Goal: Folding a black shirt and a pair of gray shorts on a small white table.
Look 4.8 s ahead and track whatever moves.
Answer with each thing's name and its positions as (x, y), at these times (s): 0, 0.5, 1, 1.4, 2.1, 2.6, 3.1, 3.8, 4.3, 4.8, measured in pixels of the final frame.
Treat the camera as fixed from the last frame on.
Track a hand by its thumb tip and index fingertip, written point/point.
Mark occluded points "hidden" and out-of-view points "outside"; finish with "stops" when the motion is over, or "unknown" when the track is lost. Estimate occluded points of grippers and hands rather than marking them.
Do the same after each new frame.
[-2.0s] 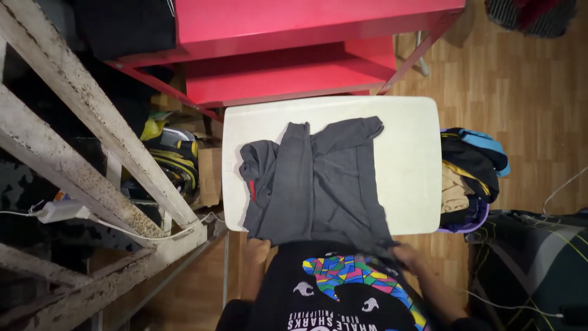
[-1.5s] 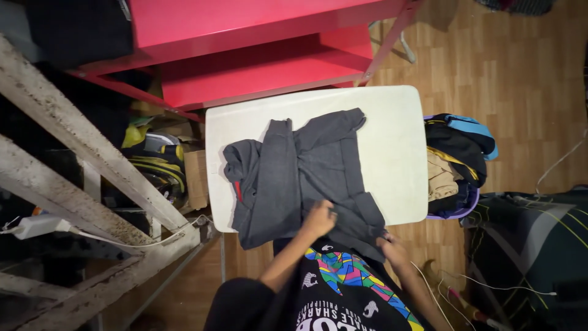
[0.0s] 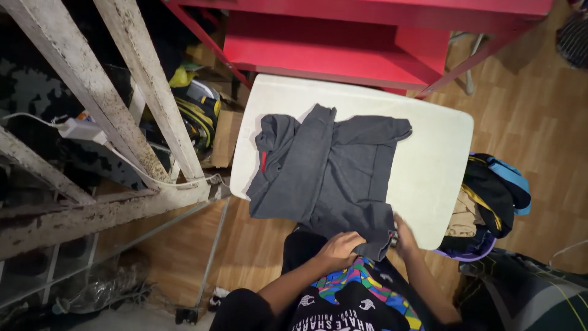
dark gray hoodie with red trim: (329, 177) (328, 184) (327, 171) (329, 175) (293, 160) (297, 154) (290, 155) (288, 158) (289, 162) (309, 156)
left hand: (352, 254)/(365, 244) (344, 275)/(354, 265) (330, 254)/(340, 247) (345, 264)/(348, 255) (253, 218)/(246, 220) (250, 209)/(249, 212) (275, 221)/(269, 212) (270, 213)/(269, 210) (257, 202)/(251, 206) (256, 174)/(249, 177)
right hand: (395, 213)/(388, 217) (393, 130)/(410, 135) (407, 90)/(414, 87) (393, 103)/(397, 105) (317, 71)/(323, 66) (299, 69)/(306, 74) (297, 156)/(293, 138) (278, 176)/(274, 162) (324, 125)/(343, 123) (369, 146)/(375, 143)

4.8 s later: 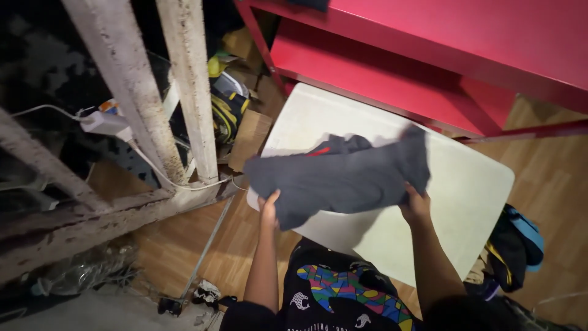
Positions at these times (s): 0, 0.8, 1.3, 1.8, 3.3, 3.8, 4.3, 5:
dark gray hoodie with red trim: (340, 177) (345, 179) (345, 176) (312, 175) (293, 179) (310, 214) (381, 250) (490, 286)
left hand: (282, 186)/(271, 185) (348, 192)/(343, 171) (350, 188)/(346, 169) (262, 210)/(274, 202) (309, 203)/(303, 181) (319, 233)/(317, 219) (278, 220)/(271, 234) (317, 239)/(313, 255)
right hand: (405, 181)/(410, 178) (399, 188)/(404, 186) (392, 183)/(392, 185) (309, 213)/(304, 198) (303, 193)/(304, 191) (340, 201)/(348, 162) (480, 271)/(490, 263) outside

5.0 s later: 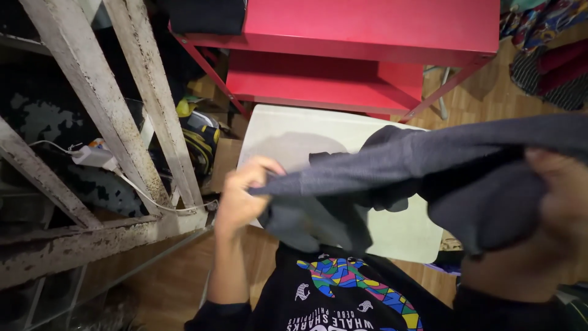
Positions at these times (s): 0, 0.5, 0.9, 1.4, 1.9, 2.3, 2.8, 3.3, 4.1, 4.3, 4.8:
dark gray hoodie with red trim: (395, 179) (387, 171) (380, 246) (334, 171) (328, 182) (323, 185) (320, 187) (331, 182) (361, 252) (381, 242) (344, 198)
left hand: (268, 187)/(265, 196) (244, 156)/(234, 154) (221, 256)/(244, 205) (274, 144)/(278, 136) (335, 183)/(329, 154) (305, 194)/(308, 184) (313, 183)/(304, 180) (298, 168)/(295, 146) (237, 208)/(286, 200) (262, 136)/(274, 109) (300, 139)/(301, 134)

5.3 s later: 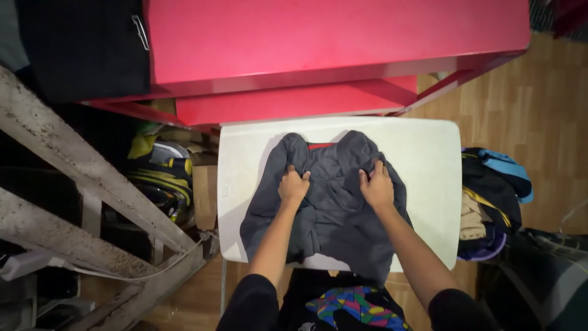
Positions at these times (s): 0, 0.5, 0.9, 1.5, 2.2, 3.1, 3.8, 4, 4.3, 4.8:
dark gray hoodie with red trim: (329, 202) (322, 196) (331, 201) (324, 201) (321, 200) (300, 208) (278, 199) (275, 199) (279, 197) (323, 191)
left hand: (309, 173)/(294, 169) (291, 146)/(281, 138) (319, 248)/(294, 244) (299, 246)/(293, 249) (278, 230)/(253, 221) (240, 201)/(237, 205) (292, 256)/(289, 264) (305, 255)/(298, 267) (313, 255)/(302, 258) (383, 244)/(380, 241)
right hand: (361, 171)/(373, 160) (371, 149)/(373, 146) (370, 251)/(396, 247) (397, 244)/(402, 242) (381, 212)/(412, 201) (289, 145)/(285, 136) (321, 168)/(336, 153) (337, 180)/(358, 166) (336, 185)/(345, 178) (418, 134)/(427, 132)

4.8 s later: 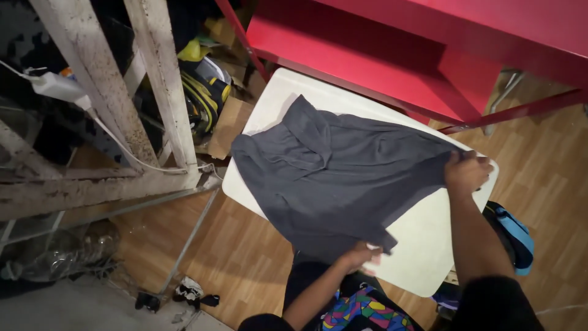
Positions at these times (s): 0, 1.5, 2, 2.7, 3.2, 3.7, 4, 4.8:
dark gray hoodie with red trim: (338, 177) (361, 188) (360, 192) (352, 186) (357, 174) (359, 184) (357, 174) (357, 179)
left hand: (379, 245)/(374, 244) (328, 237)/(336, 248) (296, 199)/(285, 195) (306, 208)/(303, 191) (306, 207)/(304, 198) (310, 216)/(300, 196) (332, 223)/(338, 202) (356, 213)/(361, 199)
right hand: (456, 153)/(465, 155) (372, 304)/(368, 294) outside (434, 174)/(437, 165) (404, 122)/(407, 113) (433, 157)/(439, 150) (470, 158)/(488, 143) (479, 172)/(482, 162)

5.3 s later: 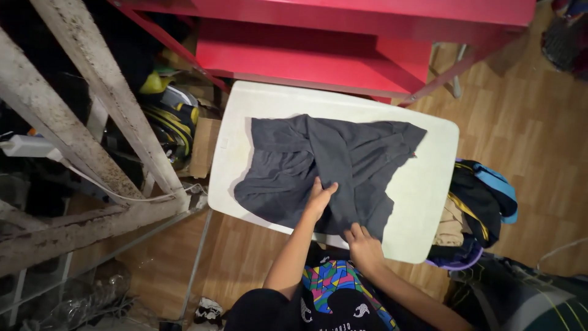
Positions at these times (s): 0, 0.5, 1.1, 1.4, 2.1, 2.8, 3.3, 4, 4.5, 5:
dark gray hoodie with red trim: (326, 172) (323, 174) (322, 174) (326, 173) (329, 193) (332, 190) (327, 180) stops
left hand: (335, 183)/(328, 177) (338, 209)/(320, 190) (287, 213)/(271, 210) (248, 189)/(230, 194) (251, 235)/(249, 225) (262, 144)/(257, 135) (270, 132)/(270, 136) (314, 144)/(313, 122) (334, 194)/(335, 172) (315, 233)/(316, 210)
right hand: (354, 243)/(348, 234) (359, 239)/(356, 227) (360, 230)/(378, 242) (363, 231)/(363, 243) (389, 257)/(387, 256) (383, 137)/(383, 120) (401, 126)/(402, 118) (363, 140)/(369, 121) (336, 178)/(337, 158) (351, 236)/(350, 215)

